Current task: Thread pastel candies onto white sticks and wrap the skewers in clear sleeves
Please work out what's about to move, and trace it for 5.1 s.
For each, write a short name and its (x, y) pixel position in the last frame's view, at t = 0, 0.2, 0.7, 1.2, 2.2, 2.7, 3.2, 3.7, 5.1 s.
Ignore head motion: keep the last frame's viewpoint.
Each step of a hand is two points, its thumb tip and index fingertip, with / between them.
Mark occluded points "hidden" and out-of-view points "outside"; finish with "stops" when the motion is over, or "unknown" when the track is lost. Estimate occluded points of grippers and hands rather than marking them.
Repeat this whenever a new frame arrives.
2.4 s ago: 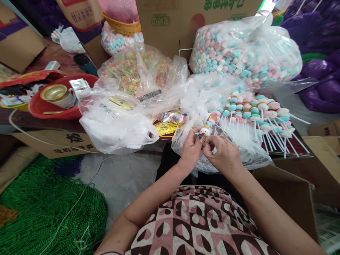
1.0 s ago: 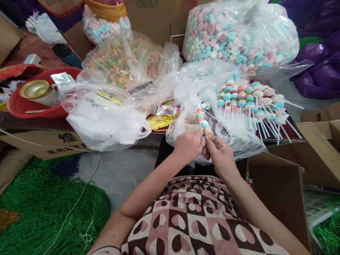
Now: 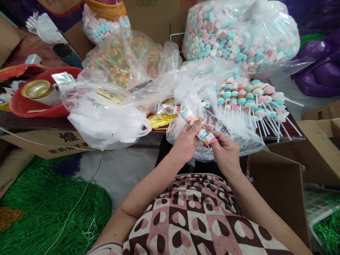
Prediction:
pastel candy skewer: (197, 127) (194, 127) (193, 123) (192, 126) (200, 114) (201, 117) (196, 118) (201, 118) (129, 97)
clear printed candy sleeve: (196, 126) (192, 124) (190, 120) (189, 123) (200, 114) (200, 116) (195, 116) (201, 116) (128, 95)
left hand: (203, 118)/(205, 120) (196, 113)/(197, 118) (200, 116)/(199, 118) (196, 115)/(197, 120) (207, 123)/(206, 129) (202, 126)/(199, 135) (209, 121)/(208, 127) (213, 131)/(209, 142) (137, 108)/(138, 114)
right hand: (205, 136)/(204, 134) (213, 134)/(211, 137) (210, 140)/(209, 141) (200, 143)/(201, 142) (206, 139)/(202, 145) (205, 138)/(202, 145) (202, 140)/(199, 150) (226, 127)/(215, 126) (162, 119)/(163, 121)

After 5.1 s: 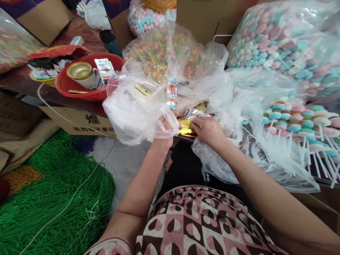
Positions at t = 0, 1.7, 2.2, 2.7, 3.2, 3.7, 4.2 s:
pastel candy skewer: (172, 96) hidden (229, 116) (249, 129) (243, 118) (243, 113) (265, 134)
clear printed candy sleeve: (172, 94) hidden (230, 114) (252, 126) (244, 117) (244, 111) (266, 130)
gold twist tie: hidden (212, 126) (222, 133) (232, 146) (228, 135) (233, 134) hidden
right hand: (193, 125)/(191, 126) (216, 128)/(211, 129) (222, 132)/(221, 136) (236, 144)/(229, 143) (233, 135)/(230, 141) (237, 135)/(235, 141) (265, 130)/(262, 136)

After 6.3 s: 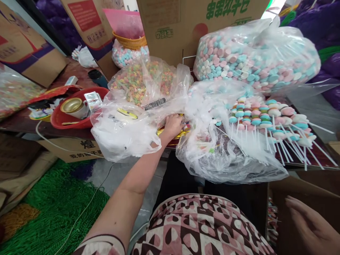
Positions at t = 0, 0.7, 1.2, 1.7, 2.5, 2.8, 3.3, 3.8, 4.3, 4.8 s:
clear printed candy sleeve: hidden (216, 128) (227, 149) (226, 149) (211, 136) (205, 128) (204, 133) (209, 141) (214, 149) (213, 149)
pastel candy skewer: hidden hidden hidden hidden (240, 111) (239, 110) (251, 123) (241, 153) (246, 154) (246, 156)
left hand: (184, 124)/(182, 123) (203, 121)/(203, 122) (222, 144)/(210, 152) (224, 152)/(217, 153) (203, 135)/(202, 141) (196, 131)/(196, 133) (194, 131)/(195, 132) (200, 138)/(202, 141) (207, 145)/(208, 147) (204, 142)/(206, 146)
right hand: (289, 210)/(285, 202) (232, 151)/(231, 139) (239, 140)/(238, 155) (231, 147)/(227, 141) (234, 123)/(237, 125) (237, 123)/(235, 128) (257, 150)/(253, 153) (272, 172)/(264, 170) (287, 175)/(277, 171) (282, 175)/(275, 173)

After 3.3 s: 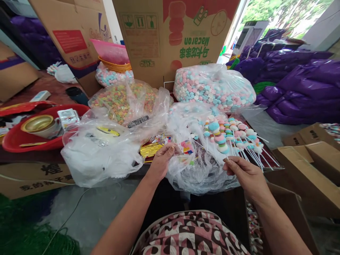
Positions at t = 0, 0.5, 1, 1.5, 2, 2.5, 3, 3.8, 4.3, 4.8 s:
clear printed candy sleeve: (183, 148) (188, 155) (192, 162) (191, 162) (192, 163) (197, 161) (191, 163) (188, 160) (186, 159) (201, 172)
pastel candy skewer: (218, 137) (215, 163) (219, 165) (219, 166) (215, 165) (213, 163) (209, 167) (206, 175) (204, 174) (217, 158)
left hand: (174, 147)/(176, 148) (180, 153)/(182, 155) (185, 159)/(188, 161) (183, 156)/(185, 160) (188, 161)/(192, 154) (200, 166)/(201, 152) (196, 170)/(198, 154) (196, 171)/(199, 157) (196, 172)/(199, 156) (190, 167)/(192, 155)
right hand: (226, 160)/(224, 162) (238, 178)/(234, 177) (248, 179)/(243, 177) (245, 179)/(242, 178) (238, 182)/(235, 182) (235, 185)/(230, 182) (234, 187)/(229, 186) (217, 191)/(215, 199) (207, 187)/(205, 190) (212, 175)/(211, 175)

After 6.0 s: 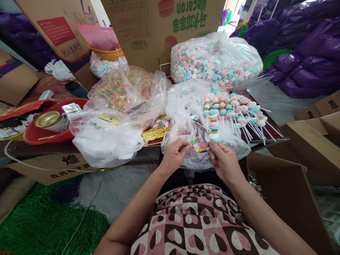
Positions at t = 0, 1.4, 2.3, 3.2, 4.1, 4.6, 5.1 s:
clear printed candy sleeve: (198, 147) (193, 147) (191, 141) (192, 145) (214, 144) (218, 86) (187, 111)
pastel candy skewer: (214, 127) (203, 134) (214, 149) (210, 152) (220, 149) (221, 114) (197, 124)
left hand: (192, 146)/(191, 148) (189, 146)/(189, 148) (187, 139)/(185, 141) (191, 141)/(189, 144) (217, 145)/(213, 143) (215, 120)/(199, 127) (198, 90)/(199, 96)
right hand: (209, 141)/(207, 148) (200, 149)/(202, 151) (232, 162)/(229, 166) (226, 157)/(220, 156) (229, 157)/(222, 162) (223, 133)/(218, 141) (203, 134)/(200, 142)

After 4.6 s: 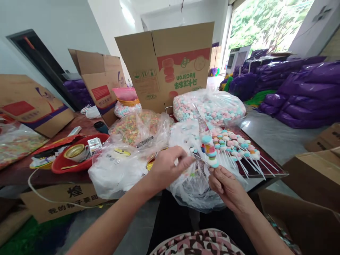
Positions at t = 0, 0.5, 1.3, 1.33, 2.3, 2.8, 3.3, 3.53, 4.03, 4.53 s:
clear printed candy sleeve: (205, 131) (184, 148) (175, 141) (176, 141) (188, 145) (187, 148) (183, 149) (174, 154) (191, 162) (181, 160)
pastel candy skewer: (210, 151) (192, 159) (185, 155) (185, 155) (189, 147) (188, 150) (183, 151) (177, 155) (190, 165) (180, 163)
left hand: (197, 159)/(189, 163) (188, 136)/(191, 138) (181, 139)/(183, 136) (183, 140)/(185, 138) (190, 154)/(194, 159) (187, 156)/(188, 161) (191, 154)/(193, 162) (181, 159)/(189, 168) (191, 174)/(193, 183) (177, 171)/(177, 179)
right hand: (213, 167)/(211, 174) (198, 168)/(197, 175) (196, 171)/(193, 174) (196, 171)/(193, 174) (194, 169)/(192, 175) (193, 168)/(193, 176) (189, 172)/(192, 181) (190, 180)/(194, 188) (188, 167)/(190, 164) (174, 162)/(176, 160)

